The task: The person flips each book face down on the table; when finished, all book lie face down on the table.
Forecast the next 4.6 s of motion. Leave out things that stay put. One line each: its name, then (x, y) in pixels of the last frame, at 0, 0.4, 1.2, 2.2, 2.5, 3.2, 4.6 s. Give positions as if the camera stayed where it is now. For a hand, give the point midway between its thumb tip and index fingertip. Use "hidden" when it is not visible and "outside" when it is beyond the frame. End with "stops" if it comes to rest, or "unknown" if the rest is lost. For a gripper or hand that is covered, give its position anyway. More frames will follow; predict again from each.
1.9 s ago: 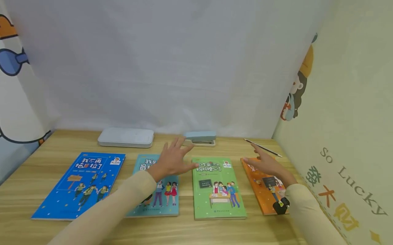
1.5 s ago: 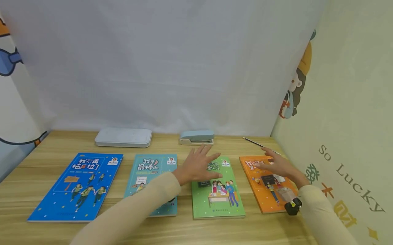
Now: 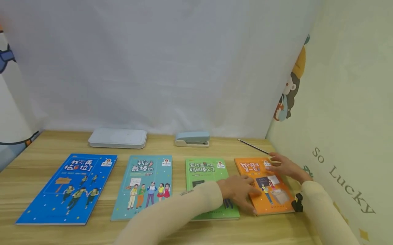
orange book: (265, 184) (265, 184) (265, 184) (265, 184) (266, 184) (267, 183) (269, 169)
left hand: (254, 198) (256, 200) (257, 201) (257, 201) (257, 201) (256, 202) (257, 188)
right hand: (261, 159) (257, 156) (254, 154) (261, 156) (263, 158) (263, 157) (275, 139)

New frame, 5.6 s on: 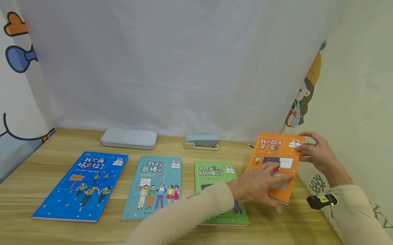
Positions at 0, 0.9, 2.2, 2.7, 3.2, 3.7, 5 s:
orange book: (273, 167) (278, 162) (277, 158) (273, 155) (274, 155) (274, 158) (278, 156)
left hand: (280, 189) (281, 180) (264, 163) (259, 157) (258, 155) (260, 155) (260, 148)
right hand: (288, 140) (292, 140) (290, 135) (288, 130) (289, 134) (289, 137) (284, 150)

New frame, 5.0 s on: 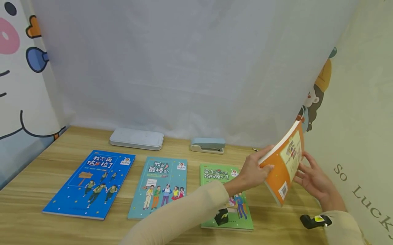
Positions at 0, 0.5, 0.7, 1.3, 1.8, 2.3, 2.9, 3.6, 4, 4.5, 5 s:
orange book: (286, 162) (284, 165) (285, 166) (285, 171) (283, 177) (282, 179) (282, 177) (283, 188) (284, 193) (285, 196) (285, 198)
left hand: (267, 153) (268, 155) (267, 155) (267, 158) (266, 163) (262, 165) (260, 166) (260, 181) (262, 188) (264, 192) (266, 194)
right hand: (291, 156) (290, 159) (292, 160) (296, 162) (296, 163) (297, 161) (292, 166) (290, 171) (287, 176) (289, 183) (289, 183)

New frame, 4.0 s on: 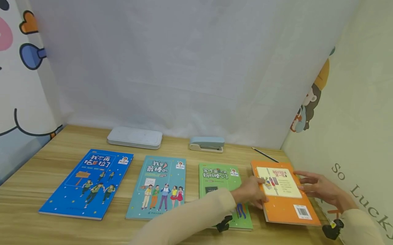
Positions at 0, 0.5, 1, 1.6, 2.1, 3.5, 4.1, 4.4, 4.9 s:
left hand: (260, 187) (262, 191) (264, 193) (265, 193) (266, 192) (235, 182) (217, 192) (213, 205) (210, 214)
right hand: (285, 175) (287, 182) (287, 182) (287, 182) (286, 182) (264, 162) (241, 160) (232, 159) (228, 160)

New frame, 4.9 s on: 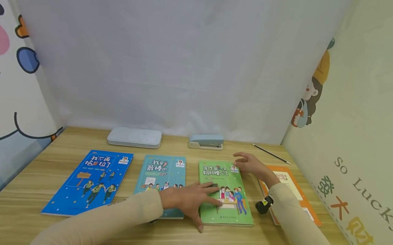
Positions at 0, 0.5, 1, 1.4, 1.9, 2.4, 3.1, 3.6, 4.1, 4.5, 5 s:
green book: (224, 191) (224, 191) (224, 191) (224, 192) (224, 191) (224, 191) (225, 192) (226, 192) (228, 185) (226, 177) (225, 172)
right hand: (229, 157) (228, 155) (227, 156) (224, 157) (226, 155) (229, 162) (229, 163) (231, 160) (235, 154) (239, 148) (242, 145)

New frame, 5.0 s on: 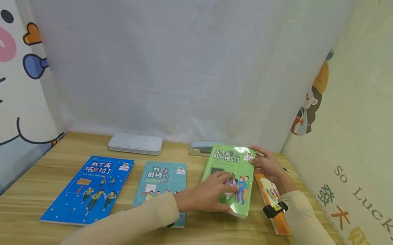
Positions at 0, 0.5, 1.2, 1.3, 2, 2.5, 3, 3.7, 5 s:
green book: (227, 179) (225, 177) (226, 174) (227, 173) (229, 167) (230, 166) (226, 167) (226, 163) (224, 159)
left hand: (231, 196) (239, 202) (238, 190) (238, 186) (233, 173) (229, 166) (224, 161) (218, 153) (206, 143)
right hand: (243, 152) (244, 151) (246, 150) (246, 150) (245, 149) (245, 147) (245, 146) (250, 146) (241, 151)

